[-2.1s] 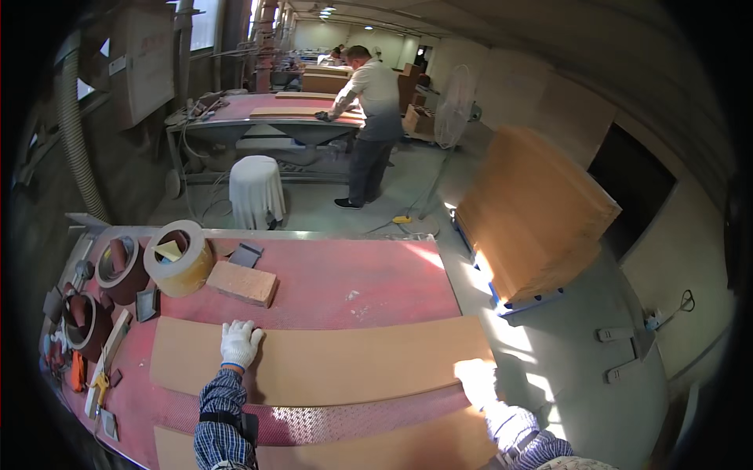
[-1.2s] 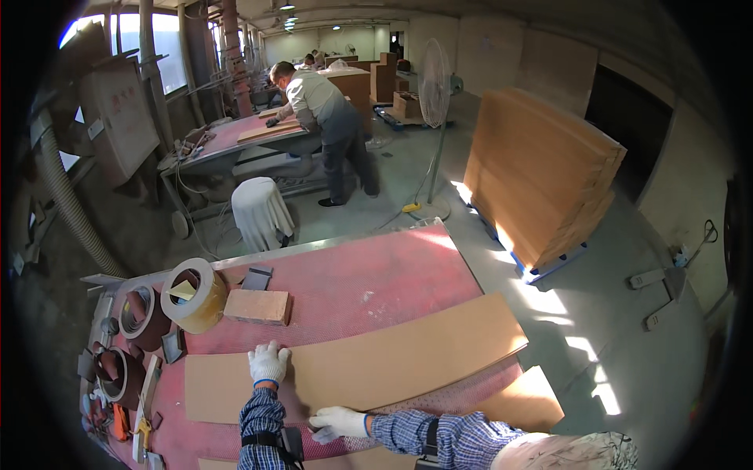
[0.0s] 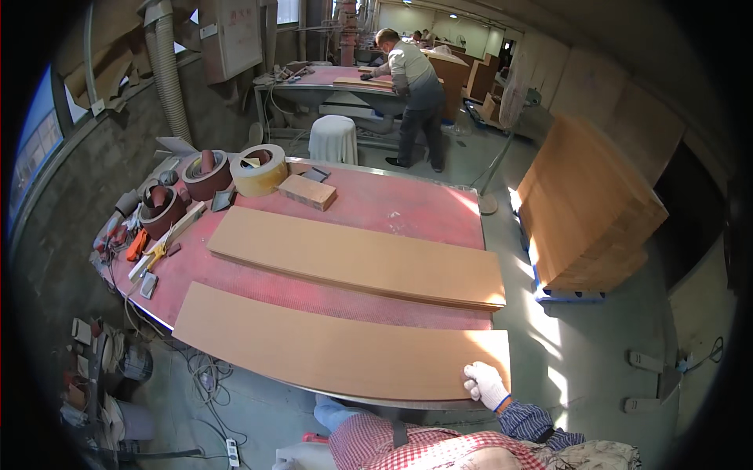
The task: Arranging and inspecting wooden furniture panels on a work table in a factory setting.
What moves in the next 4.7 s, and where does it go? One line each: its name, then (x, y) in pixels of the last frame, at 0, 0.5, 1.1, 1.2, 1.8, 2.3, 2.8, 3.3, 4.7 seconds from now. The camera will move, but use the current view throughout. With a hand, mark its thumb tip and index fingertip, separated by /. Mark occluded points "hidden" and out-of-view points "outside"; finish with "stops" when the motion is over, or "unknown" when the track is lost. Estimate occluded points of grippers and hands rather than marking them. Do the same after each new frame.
small piece of sandpaper: (467, 372) (410, 339) (424, 366) (422, 370) (413, 352) (409, 340) (409, 335) (403, 340) (425, 319)
left hand: (299, 455)/(296, 451) (329, 416)/(329, 413) (315, 426)/(315, 425) (311, 429)/(310, 428) (300, 411)/(300, 401) (321, 347)/(319, 338) (323, 347)/(321, 343) (316, 349)/(314, 344) (386, 323)/(376, 323)
right hand: (468, 368)/(468, 374) (414, 332)/(416, 339) (424, 364)/(423, 366) (424, 369)/(420, 372) (414, 351)/(413, 356) (411, 338)/(410, 344) (411, 334)/(408, 340) (404, 339)/(403, 348) (424, 319)/(428, 321)

